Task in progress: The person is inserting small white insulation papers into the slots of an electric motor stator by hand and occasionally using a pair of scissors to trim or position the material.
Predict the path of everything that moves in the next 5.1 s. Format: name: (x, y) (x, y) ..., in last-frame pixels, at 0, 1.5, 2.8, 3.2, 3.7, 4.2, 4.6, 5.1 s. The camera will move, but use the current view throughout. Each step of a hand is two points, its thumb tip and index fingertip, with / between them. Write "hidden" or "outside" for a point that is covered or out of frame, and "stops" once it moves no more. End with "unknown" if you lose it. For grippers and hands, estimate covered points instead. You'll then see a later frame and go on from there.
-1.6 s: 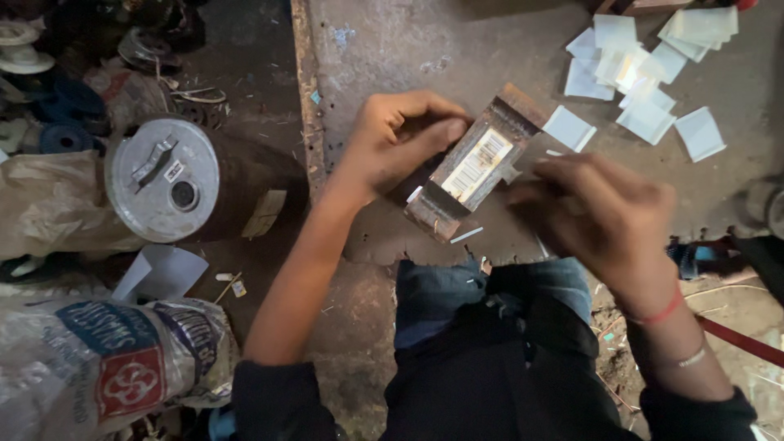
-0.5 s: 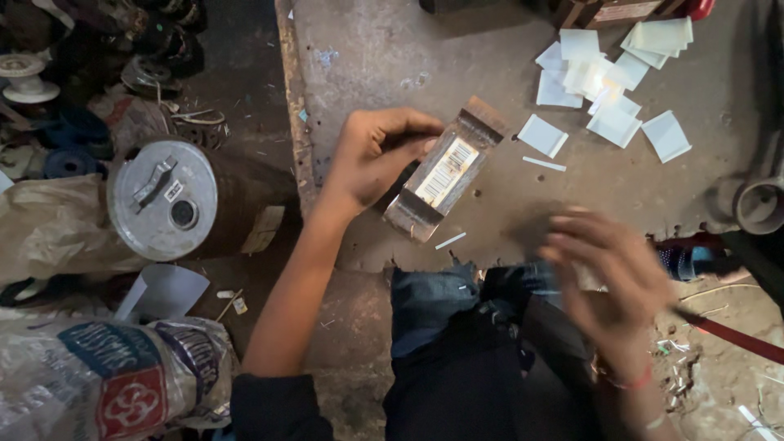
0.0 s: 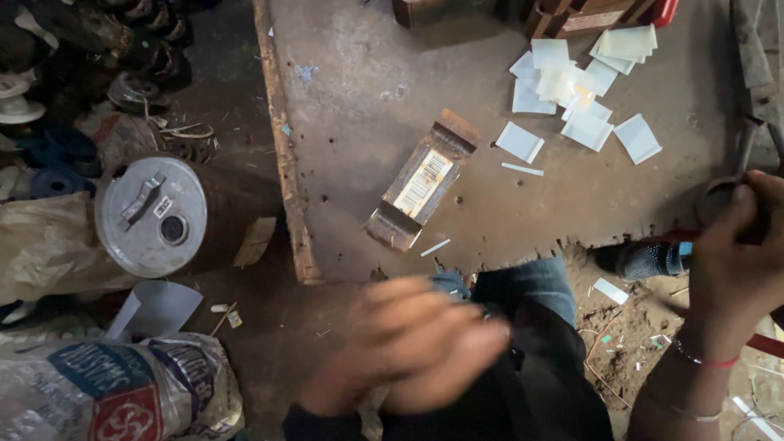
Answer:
large metal scissors: (758, 120) (585, 318) (557, 314) (563, 319) (566, 320) (579, 324) (556, 312) (563, 319)
small white insulation paper: hidden (533, 211) (548, 225) (558, 232) (564, 227) (543, 216) (550, 223) (560, 229)
left hand: (467, 339)/(469, 346) (547, 216)/(551, 201) (538, 224)/(547, 205) (549, 233)/(557, 220) (557, 232)/(571, 213) (532, 219)/(530, 187) (532, 218)/(552, 211) (551, 231)/(556, 222)
right hand: (747, 210)/(744, 195) (596, 372)/(574, 299) (550, 381)/(547, 288) (539, 371)/(557, 287) (532, 366)/(557, 288) (549, 374)/(581, 305) (554, 382)/(553, 291) (550, 380)/(581, 293)

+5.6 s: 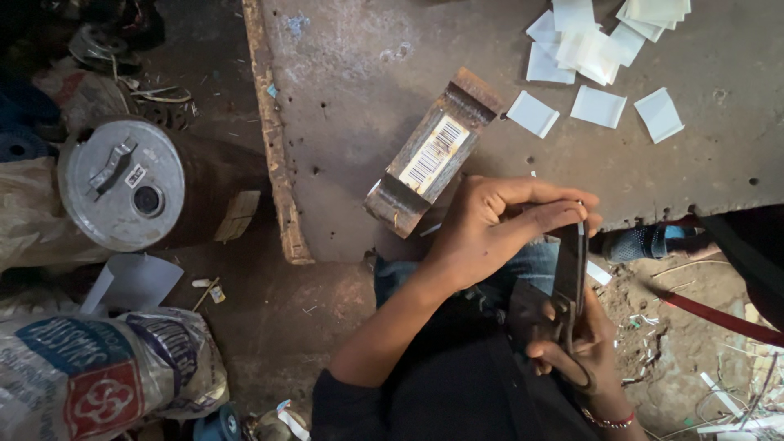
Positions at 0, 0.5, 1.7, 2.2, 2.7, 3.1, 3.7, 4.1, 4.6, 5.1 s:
rusty motor stator with barcode label: (432, 153) (432, 153) (432, 153) (432, 153) (421, 169) (406, 187) (402, 188) (413, 161) (425, 151) (425, 151)
large metal scissors: (571, 306) (722, 263) (738, 198) (738, 198) (738, 198) (738, 198) (738, 198) (738, 198) (738, 198) outside
small white insulation paper: (578, 216) (570, 209) (544, 307) (511, 258) (439, 219) (425, 224) hidden hidden hidden hidden
small white insulation paper: (598, 107) (598, 107) (598, 107) (598, 107) (598, 107) (598, 107) (598, 107) (598, 107) (598, 107) (579, 128)
left hand: (572, 214)/(586, 202) (563, 208)/(593, 183) (536, 342)/(535, 317) (458, 272)/(444, 252) (430, 195)/(432, 152) (401, 234)/(379, 149) (385, 237)/(367, 134) (411, 179)/(367, 88) (489, 110)/(446, 49) (624, 128)/(617, 88)
right hand: (526, 345)/(550, 296) (653, 288)/(708, 254) (569, 301)/(564, 294) (513, 270)/(531, 242) (457, 215)/(453, 205) (435, 224)/(441, 216) (445, 214)/(460, 216) (483, 207)/(479, 201) (698, 177)/(693, 153) (714, 234)/(769, 200)

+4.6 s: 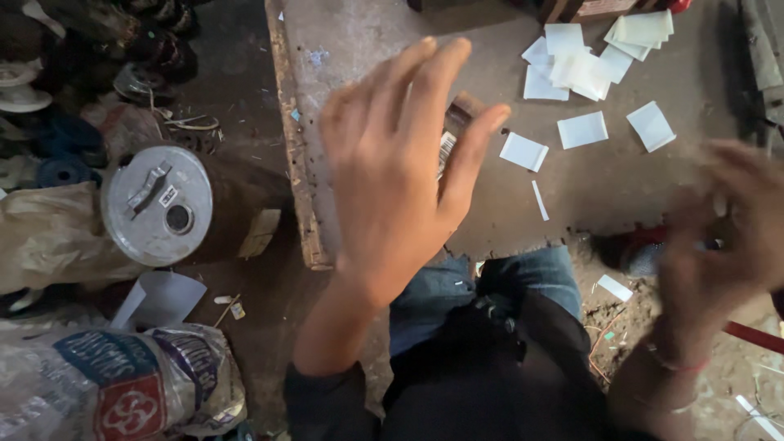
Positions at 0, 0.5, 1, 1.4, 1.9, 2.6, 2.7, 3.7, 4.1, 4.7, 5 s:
large metal scissors: (768, 110) (771, 150) (714, 234) (668, 269) (573, 288) (571, 293) (576, 293) (574, 302) (575, 302) (711, 233) outside
small white insulation paper: (582, 130) (578, 145) (576, 153) (590, 178) (570, 191) (577, 201) (577, 198) (576, 207) (580, 212) (580, 206) (574, 227)
left hand: (494, 124)/(454, 71) (627, 142)/(619, 103) (606, 182)/(596, 170) (592, 191)/(640, 165) (559, 188)/(575, 177) (568, 195)/(583, 185) (565, 193)/(582, 171) (562, 209)/(573, 197) (569, 213)/(584, 201) (573, 202)/(587, 190) (566, 200)/(589, 189)
right hand: (703, 188)/(696, 165) (722, 245)/(775, 212) (647, 283)/(642, 263) (623, 328)/(607, 277) (570, 361)/(579, 266) (535, 340)/(574, 266) (547, 344)/(579, 266) (557, 364)/(576, 277) (536, 350)/(569, 273) (631, 281)/(667, 271) outside

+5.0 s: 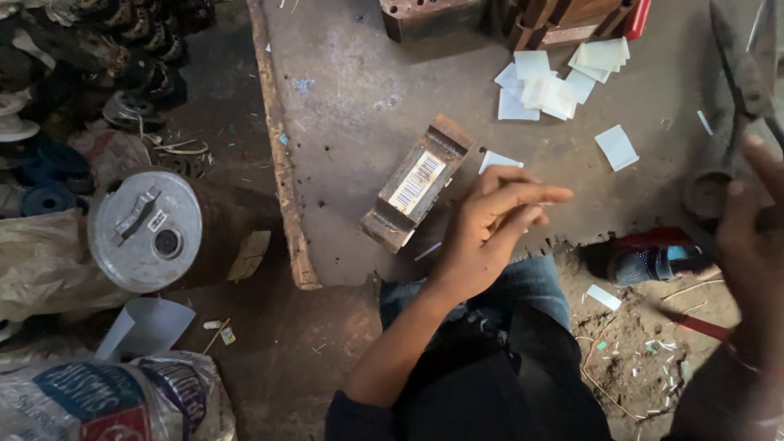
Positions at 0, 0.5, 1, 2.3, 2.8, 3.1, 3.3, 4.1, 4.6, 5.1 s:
rusty motor stator with barcode label: (416, 183) (416, 183) (416, 183) (416, 183) (415, 185) (395, 202) (390, 208) (387, 215) (393, 210) (410, 183)
large metal scissors: (750, 116) (738, 100) stops
small white insulation paper: (547, 236) (539, 270) (535, 285) (497, 287) (435, 250) (402, 242) (399, 242) hidden hidden hidden
left hand: (540, 210)/(560, 199) (526, 277)/(536, 251) (509, 297)/(509, 266) (468, 284)/(460, 263) (421, 188)/(427, 160) (368, 240)/(374, 192) (337, 218)/(346, 164) (331, 243)/(348, 186) (351, 229)/(355, 192) (405, 169)/(413, 163)
right hand: (739, 187)/(748, 154) (569, 250)/(568, 259) (548, 300)/(560, 291) (501, 292)/(517, 275) (449, 264)/(458, 249) (415, 247)/(419, 239) (407, 251)/(419, 250) (415, 242)/(429, 235) (410, 244)/(436, 248) (426, 254)/(444, 255)

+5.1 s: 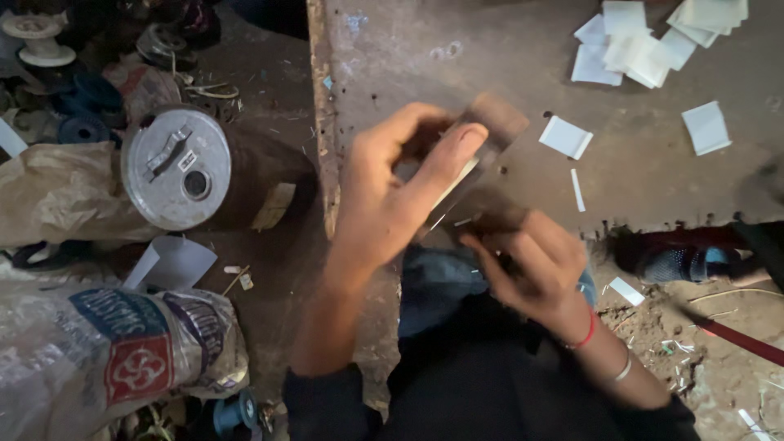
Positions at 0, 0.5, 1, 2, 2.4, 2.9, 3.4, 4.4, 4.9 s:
rusty motor stator with barcode label: (466, 157) (468, 138) (467, 140) (470, 141) (468, 122) stops
large metal scissors: outside outside outside outside outside outside (686, 285) (616, 289) (619, 275)
small white insulation paper: (595, 66) (595, 66) (595, 66) (594, 50) (602, 112) (658, 116) (645, 145) (633, 145) (635, 141)
left hand: (467, 141)/(472, 135) (394, 169)/(440, 169) (396, 166)/(435, 153) (356, 166)/(389, 128) (605, 200)/(635, 163) (648, 129)/(632, 115) (638, 158)/(645, 118) (625, 157)/(624, 158) (629, 153)/(626, 152)
right hand: (468, 235)/(490, 238) (685, 170)/(692, 175) (696, 167)/(699, 168) (614, 107)/(584, 63) outside outside (672, 320)/(643, 293) (590, 316)/(593, 282) (576, 321)/(654, 254)

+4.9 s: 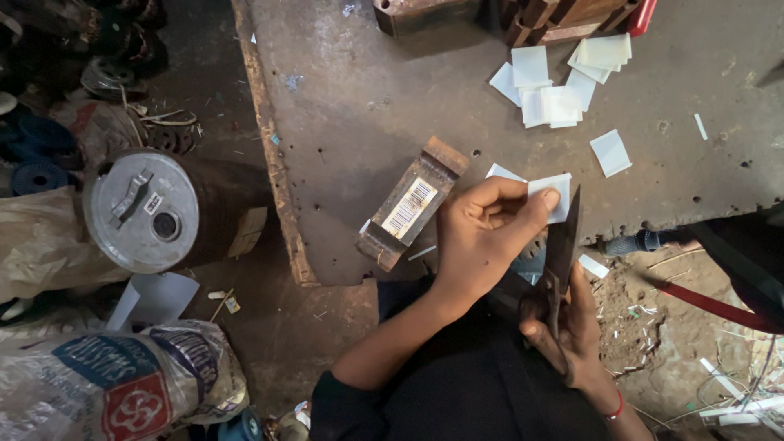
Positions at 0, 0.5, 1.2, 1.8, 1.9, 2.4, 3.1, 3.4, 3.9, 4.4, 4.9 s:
large metal scissors: (559, 279) (559, 268) (575, 311) (570, 305) (569, 304) (583, 304) (570, 307) (566, 305) (563, 291) (733, 135) (723, 95)
small white insulation paper: (550, 198) (552, 202) (532, 206) (554, 210) (554, 211) (552, 210) (555, 216) (551, 219) (551, 212) (537, 217) (522, 222)
left hand: (548, 202)/(548, 198) (553, 203)/(550, 203) (535, 191)/(533, 181) (543, 213)/(556, 190) (544, 214)/(554, 193) (549, 212)/(559, 182) (537, 213)/(553, 194) (542, 220)/(549, 201) (542, 213)/(555, 201) (513, 220)/(525, 202) (525, 229)/(531, 209)
right hand: (524, 328)/(580, 270) (524, 319)/(576, 253) (562, 369)/(599, 299) (561, 367)/(561, 280) (561, 367)/(563, 277) (558, 356)/(572, 285) (560, 374)/(579, 278) (551, 367)/(551, 285) (536, 344)/(558, 268) (715, 212)/(721, 187) (547, 224)/(559, 223)

